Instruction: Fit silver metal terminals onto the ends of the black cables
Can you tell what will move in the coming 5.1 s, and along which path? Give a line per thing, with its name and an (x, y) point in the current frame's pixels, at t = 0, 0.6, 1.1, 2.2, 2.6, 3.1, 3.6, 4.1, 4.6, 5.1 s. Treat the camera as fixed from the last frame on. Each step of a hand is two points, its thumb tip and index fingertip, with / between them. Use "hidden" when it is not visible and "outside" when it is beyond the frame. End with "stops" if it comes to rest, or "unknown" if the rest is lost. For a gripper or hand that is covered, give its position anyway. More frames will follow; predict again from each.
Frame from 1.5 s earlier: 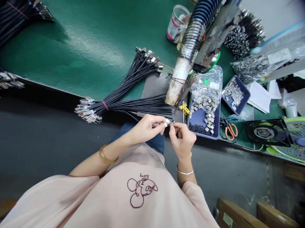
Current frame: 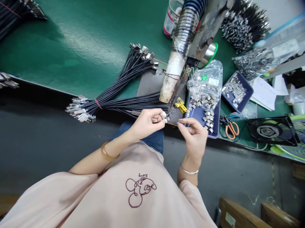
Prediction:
silver metal terminal: (169, 118) (169, 118) (170, 118) (170, 119) (170, 116) (170, 116) (163, 130) hidden hidden hidden
left hand: (166, 122)/(164, 123) (164, 123)/(162, 123) (164, 124)/(162, 125) (166, 119)/(162, 124) (166, 115)/(163, 118) (166, 117)/(164, 120) (163, 132)/(163, 134) (161, 116)/(162, 118) (162, 132)/(162, 133) (167, 125)/(166, 125)
right hand: (180, 122)/(180, 122) (173, 120)/(169, 124) (170, 120)/(168, 127) (178, 123)/(178, 121) (172, 118)/(172, 120) (173, 118)/(172, 120) (200, 123)/(202, 119) (200, 109)/(199, 111) (199, 108)/(199, 110) (200, 115)/(199, 118)

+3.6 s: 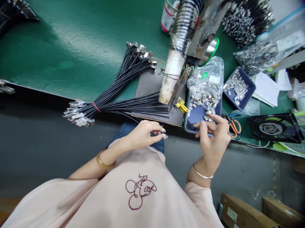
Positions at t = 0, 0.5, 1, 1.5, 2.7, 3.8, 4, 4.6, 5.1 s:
silver metal terminal: hidden hidden hidden (202, 117) (172, 121) (170, 115) (171, 115) (173, 114) (170, 117)
left hand: (163, 134)/(164, 136) (161, 117)/(162, 120) (162, 134)/(163, 135) (167, 126)/(167, 127) (169, 123)/(166, 123) (166, 116)/(166, 119) (166, 116)/(166, 119) (167, 117)/(165, 122) (168, 119)/(166, 123)
right hand: (201, 124)/(204, 119) (201, 108)/(199, 110) (200, 108)/(199, 109) (200, 114)/(200, 117) (174, 125)/(175, 125) (171, 122)/(170, 123) (172, 122)/(171, 123) (176, 120)/(175, 121) (176, 122)/(177, 123)

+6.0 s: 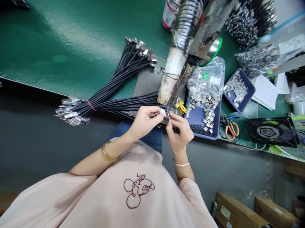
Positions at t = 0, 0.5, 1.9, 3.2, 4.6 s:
silver metal terminal: (169, 115) (170, 115) (168, 116) (167, 118) (166, 125)
left hand: (166, 116)/(165, 119) (165, 116)/(164, 120) (166, 117)/(164, 123) (165, 120)/(164, 121) (160, 127)/(158, 133)
right hand: (170, 121)/(169, 123) (168, 122)/(167, 125) (169, 120)/(169, 123) (169, 121)/(169, 123) (169, 130)/(171, 125)

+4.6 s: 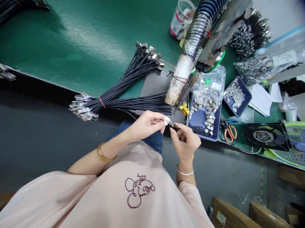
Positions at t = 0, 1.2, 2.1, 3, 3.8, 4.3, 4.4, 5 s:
silver metal terminal: (172, 124) (174, 115) (176, 124) (176, 122) (175, 118) (173, 122) (173, 121) (173, 117)
left hand: (167, 126)/(165, 132) (170, 116)/(170, 117) (167, 126)/(166, 131) (170, 127)/(169, 127) (168, 124)/(166, 126) (169, 122)/(168, 125) (169, 120)/(168, 124) (169, 119)/(170, 120)
right hand: (174, 129)/(176, 125) (176, 117)/(174, 115) (175, 126)/(177, 122) (199, 124)/(200, 125) (178, 120)/(174, 125) (195, 128)/(198, 123) (194, 128)/(197, 123) (175, 121)/(176, 123)

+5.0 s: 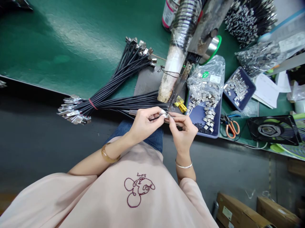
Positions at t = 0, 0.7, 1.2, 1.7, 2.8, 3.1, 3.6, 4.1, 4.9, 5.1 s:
silver metal terminal: (168, 115) (168, 114) (167, 116) (169, 125) hidden hidden hidden hidden hidden hidden
silver metal terminal: hidden hidden hidden hidden hidden (191, 119) (176, 118) (171, 119) (168, 118) (170, 115)
left hand: (164, 117)/(165, 119) (163, 116)/(164, 118) (165, 115)/(164, 119) (163, 126)/(162, 130) (162, 122)/(164, 125) (162, 123)/(163, 125) (167, 121)/(165, 121) (166, 121)/(165, 121) (164, 122)/(163, 125) (165, 118)/(165, 120)
right hand: (170, 119)/(171, 121) (170, 118)/(171, 119) (170, 117)/(172, 121) (188, 125)/(188, 124) (191, 119)/(190, 123) (192, 120)/(194, 123) (178, 123)/(177, 122) (174, 122)/(174, 124) (172, 124)/(172, 124) (174, 121)/(174, 121)

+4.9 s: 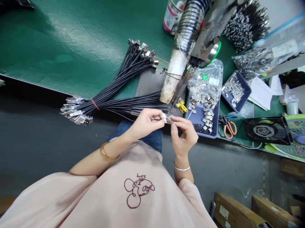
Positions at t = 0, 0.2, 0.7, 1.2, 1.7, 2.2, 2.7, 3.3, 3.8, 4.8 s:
silver metal terminal: (170, 119) (172, 116) (171, 114) (172, 113) (172, 113) (171, 116) (171, 117) (172, 113) stops
left hand: (165, 122)/(164, 125) (166, 118)/(166, 121) (167, 114)/(165, 118) (167, 115)/(164, 120) (166, 115)/(165, 119) (167, 118)/(166, 121) (165, 118)/(167, 122) (166, 114)/(168, 117) (166, 115)/(166, 120) (165, 115)/(164, 121)
right hand: (174, 125)/(174, 124) (176, 122)/(175, 121) (171, 120)/(168, 121) (170, 121)/(168, 121) (171, 120)/(168, 120) (172, 123)/(170, 122) (174, 121)/(173, 122) (172, 118)/(172, 121) stops

